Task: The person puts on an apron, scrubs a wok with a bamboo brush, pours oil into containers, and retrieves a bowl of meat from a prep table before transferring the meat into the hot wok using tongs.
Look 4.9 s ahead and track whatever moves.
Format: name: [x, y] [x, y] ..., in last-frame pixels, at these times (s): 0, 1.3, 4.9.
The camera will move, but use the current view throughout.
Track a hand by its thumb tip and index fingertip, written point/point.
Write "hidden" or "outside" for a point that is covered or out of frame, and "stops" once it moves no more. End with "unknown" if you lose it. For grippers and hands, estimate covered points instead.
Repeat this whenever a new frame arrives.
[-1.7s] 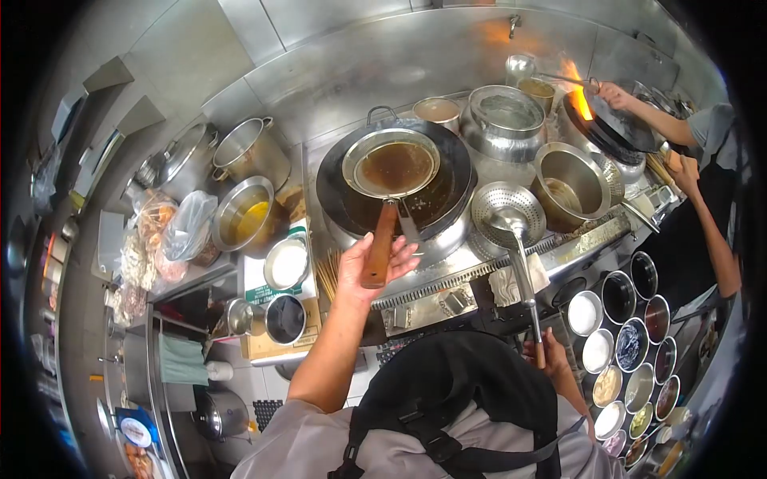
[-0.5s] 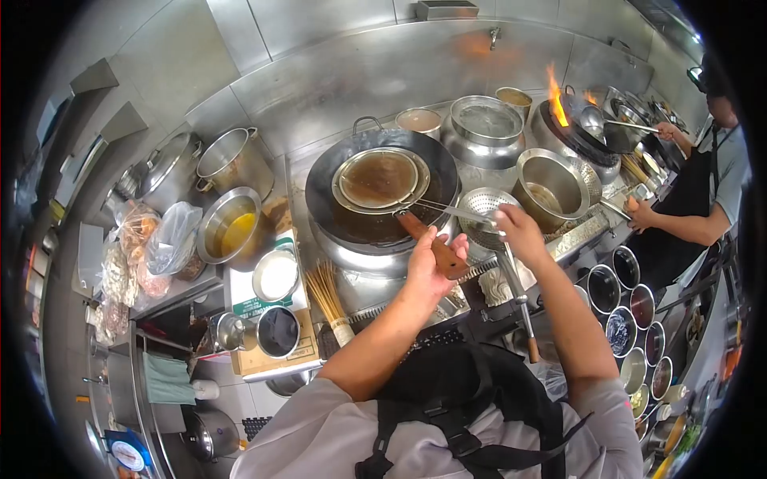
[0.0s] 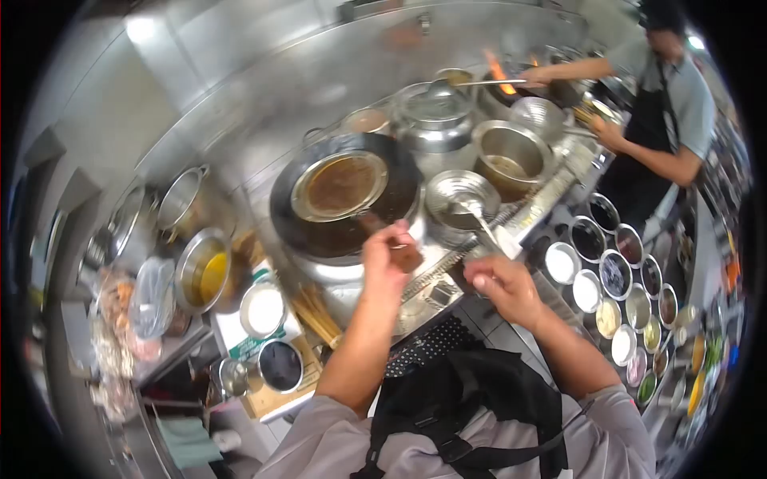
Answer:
large strainer with wooden handle: [348, 195] [573, 162] hidden
fine mesh skimmer with metal handle: [343, 184] [572, 150] hidden
left hand: [391, 227]/[396, 225] [591, 206]/[598, 219] unknown
right hand: [478, 280]/[474, 271] [565, 352]/[564, 355] unknown

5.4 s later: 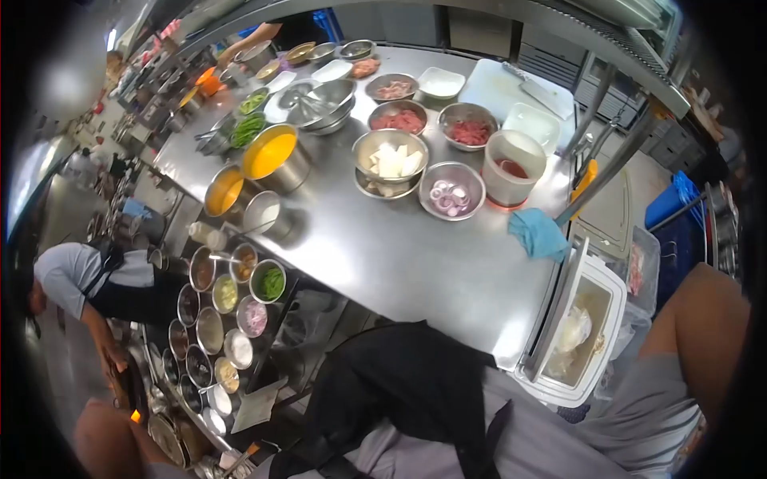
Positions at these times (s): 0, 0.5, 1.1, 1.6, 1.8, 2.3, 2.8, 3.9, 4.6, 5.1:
steel bowl of white tofu slices: [391, 157] [391, 157] [387, 165] [327, 224] [327, 224] [327, 224] [327, 224] [327, 224] [327, 224] [319, 227]
steel bowl of beige food chunks: [386, 188] [386, 188] [382, 194] [321, 245] stops
steel bowl of red onion rings: [452, 192] [452, 192] [445, 205] [417, 266] stops
steel bowl of dark red meat: [467, 127] [467, 127] [467, 127] [467, 127] [467, 127] [467, 127] [468, 134] [466, 201] stops
steel bowl of pale meat slices: [391, 89] [391, 89] [391, 89] [391, 89] [391, 89] [391, 89] [391, 89] [404, 140] [403, 154] [403, 154]
translucent plastic jug: [512, 169] [512, 169] [512, 169] [512, 169] [529, 174] [533, 181] stops
blue cloth: [538, 234] [538, 234] [538, 234] [538, 234] [538, 234] [538, 234] [538, 234] [538, 234] [526, 257] [517, 266]

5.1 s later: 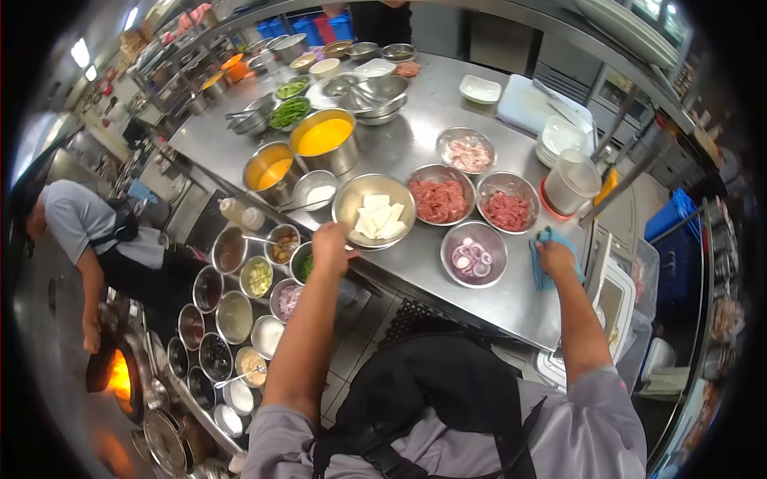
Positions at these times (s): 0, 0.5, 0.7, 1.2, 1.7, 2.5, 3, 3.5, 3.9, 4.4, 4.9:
steel bowl of white tofu slices: [374, 211] [363, 263] [396, 278] [408, 250] [410, 251] [410, 251] hidden hidden hidden hidden hidden
steel bowl of dark red meat: [507, 202] [507, 202] [507, 202] [503, 209] [471, 192] outside outside outside outside outside outside
left hand: [344, 225]/[345, 223] [334, 290]/[337, 283] [371, 299]/[373, 302] [390, 277]/[395, 278] [403, 312]/[400, 304] outside outside outside outside outside outside
right hand: [538, 242]/[548, 248] [545, 241]/[549, 244] [553, 229]/[554, 229] [532, 216]/[524, 210] [514, 206]/[504, 187] [404, 211]/[385, 226] outside outside outside outside outside

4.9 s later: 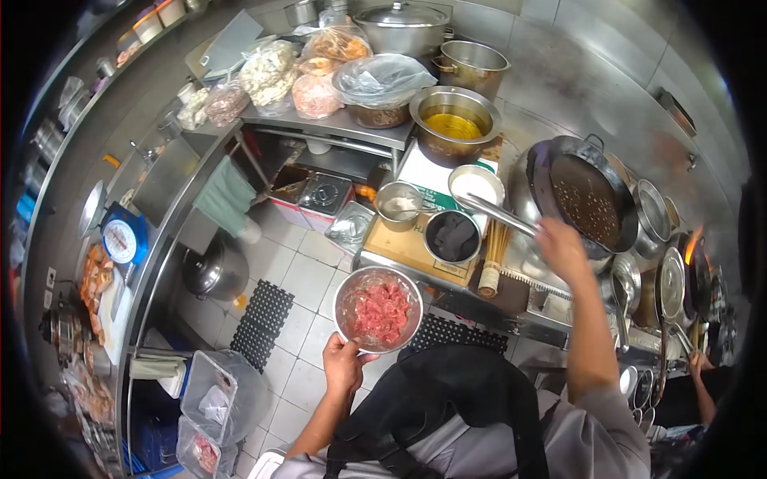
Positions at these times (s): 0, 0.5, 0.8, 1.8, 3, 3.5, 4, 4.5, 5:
steel bowl of dark red meat: [378, 309] [520, 259] [572, 245] [596, 200] [597, 192] [599, 196] [603, 197] [581, 182] [589, 177]
metal tongs: [506, 217] [568, 294] [592, 265] [665, 207] [644, 201] [639, 216] [643, 214] [621, 209] [626, 199]
left hand: [357, 339]/[358, 334] [491, 273]/[489, 272] [550, 255]/[549, 253] [579, 208]/[576, 210] [583, 198]/[582, 197] [590, 202]/[588, 201] [591, 205]/[590, 206] [571, 189]/[571, 186] [576, 185]/[576, 185]
right hand: [536, 236]/[537, 221] [592, 333]/[599, 314] [613, 296]/[617, 282] [685, 228]/[685, 215] [660, 223]/[661, 216] [656, 234]/[655, 230] [659, 232]/[659, 228] [634, 224]/[634, 222] [647, 213]/[647, 207]

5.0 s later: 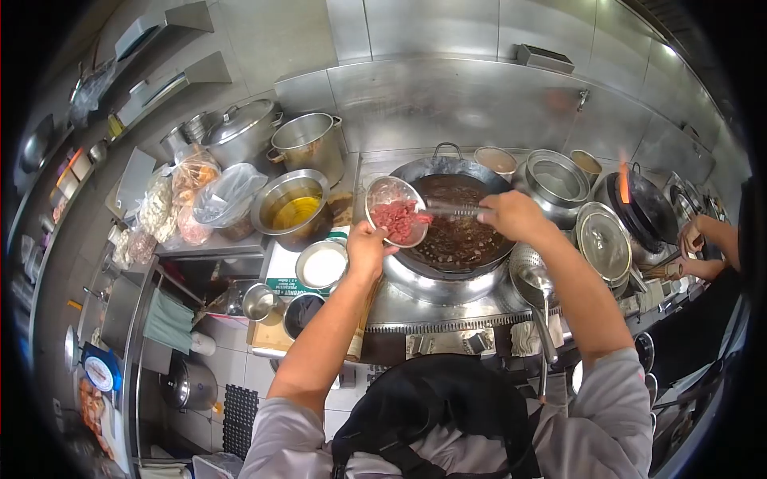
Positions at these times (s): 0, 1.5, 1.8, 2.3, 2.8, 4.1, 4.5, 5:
steel bowl of dark red meat: [397, 212] [398, 213] [429, 216] [425, 217] [441, 214] [430, 202] [375, 205] [379, 225]
metal tongs: [453, 211] [478, 231] [444, 240] [454, 223] [461, 224] [470, 219] [493, 209] [425, 249]
left hand: [384, 228]/[382, 230] [388, 228]/[385, 232] [412, 229]/[407, 235] [410, 228]/[403, 236] [424, 228]/[418, 232] [409, 217]/[404, 224] [359, 220]/[358, 221] [361, 243]/[361, 241]
right hand: [483, 212]/[486, 203] [502, 249]/[504, 240] [471, 258]/[476, 254] [474, 238]/[480, 235] [479, 236]/[484, 234] [499, 244]/[500, 233] [505, 237]/[513, 227] [446, 305]/[456, 286]

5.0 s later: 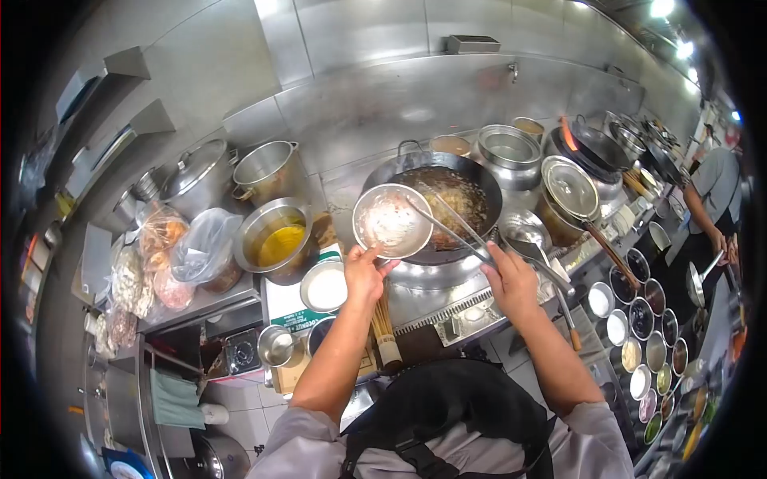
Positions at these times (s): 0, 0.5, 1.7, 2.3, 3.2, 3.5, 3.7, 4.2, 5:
steel bowl of dark red meat: [392, 222] [501, 198] [634, 431] outside hidden hidden hidden hidden hidden
metal tongs: [453, 224] [582, 272] outside hidden hidden hidden [650, 426] [398, 314] [333, 365]
left hand: [377, 245]/[376, 243] [474, 227]/[472, 222] [626, 422]/[628, 419] unknown
right hand: [487, 266]/[491, 246] [570, 312]/[566, 307] outside unknown

